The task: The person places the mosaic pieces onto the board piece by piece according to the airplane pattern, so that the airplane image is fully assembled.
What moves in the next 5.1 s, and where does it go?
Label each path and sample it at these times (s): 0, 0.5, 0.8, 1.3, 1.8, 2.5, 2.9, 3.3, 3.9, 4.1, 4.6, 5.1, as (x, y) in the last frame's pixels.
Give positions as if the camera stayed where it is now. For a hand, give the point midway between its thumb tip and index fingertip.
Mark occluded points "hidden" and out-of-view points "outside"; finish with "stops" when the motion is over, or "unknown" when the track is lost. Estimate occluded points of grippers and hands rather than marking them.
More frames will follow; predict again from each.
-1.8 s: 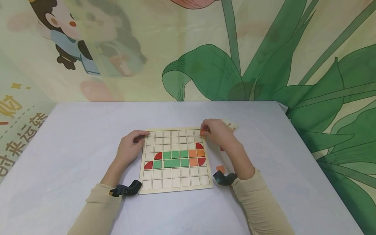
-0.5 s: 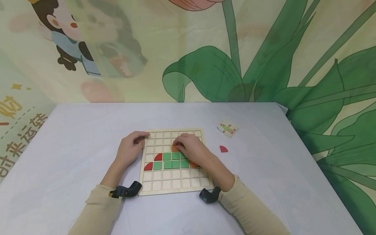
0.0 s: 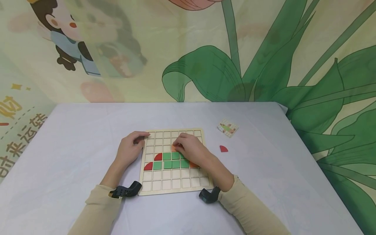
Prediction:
right hand: (173, 148) (172, 148) (172, 147) (174, 148) (201, 141) (215, 146) (213, 146) (214, 149) (214, 150) (215, 150) (213, 149) (207, 149)

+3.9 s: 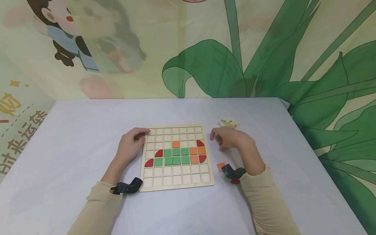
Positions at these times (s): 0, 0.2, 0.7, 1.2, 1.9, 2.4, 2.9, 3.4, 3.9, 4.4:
right hand: (215, 146) (216, 146) (214, 145) (208, 145) stops

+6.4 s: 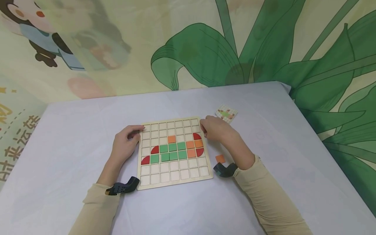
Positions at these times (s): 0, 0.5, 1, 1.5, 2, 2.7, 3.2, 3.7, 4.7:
red quarter-circle tile: hidden hidden hidden (197, 132) (186, 144) (197, 136) (185, 130) (175, 130) (171, 132)
right hand: (205, 134) (202, 132) (204, 135) (195, 137) (181, 145) (193, 138) (183, 130) (173, 130) (167, 130)

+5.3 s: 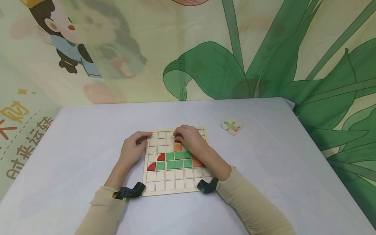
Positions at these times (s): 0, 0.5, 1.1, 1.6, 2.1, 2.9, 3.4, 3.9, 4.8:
right hand: (173, 137) (172, 139) (174, 139) (171, 142) (172, 138) (173, 140) (173, 141) (174, 142) (203, 145)

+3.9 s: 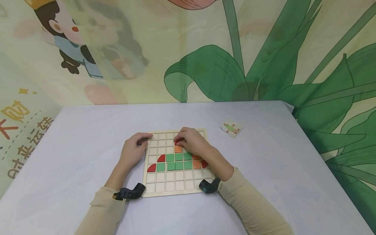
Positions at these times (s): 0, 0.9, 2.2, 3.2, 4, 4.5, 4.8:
orange square tile: hidden (224, 173) (220, 160) (193, 161) (179, 175) stops
red quarter-circle tile: hidden (240, 184) (240, 184) (240, 184) (240, 184) (237, 185) (232, 181)
right hand: (174, 143) (203, 146) (220, 161) (192, 160) (177, 172) (229, 181) (229, 183)

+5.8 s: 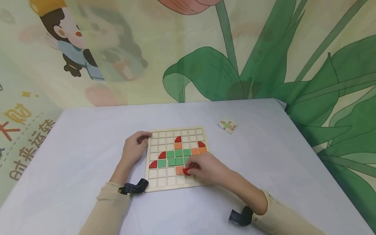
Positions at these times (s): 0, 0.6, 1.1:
red quarter-circle tile: (187, 172) (181, 178) hidden
right hand: (187, 173) (179, 177) unknown

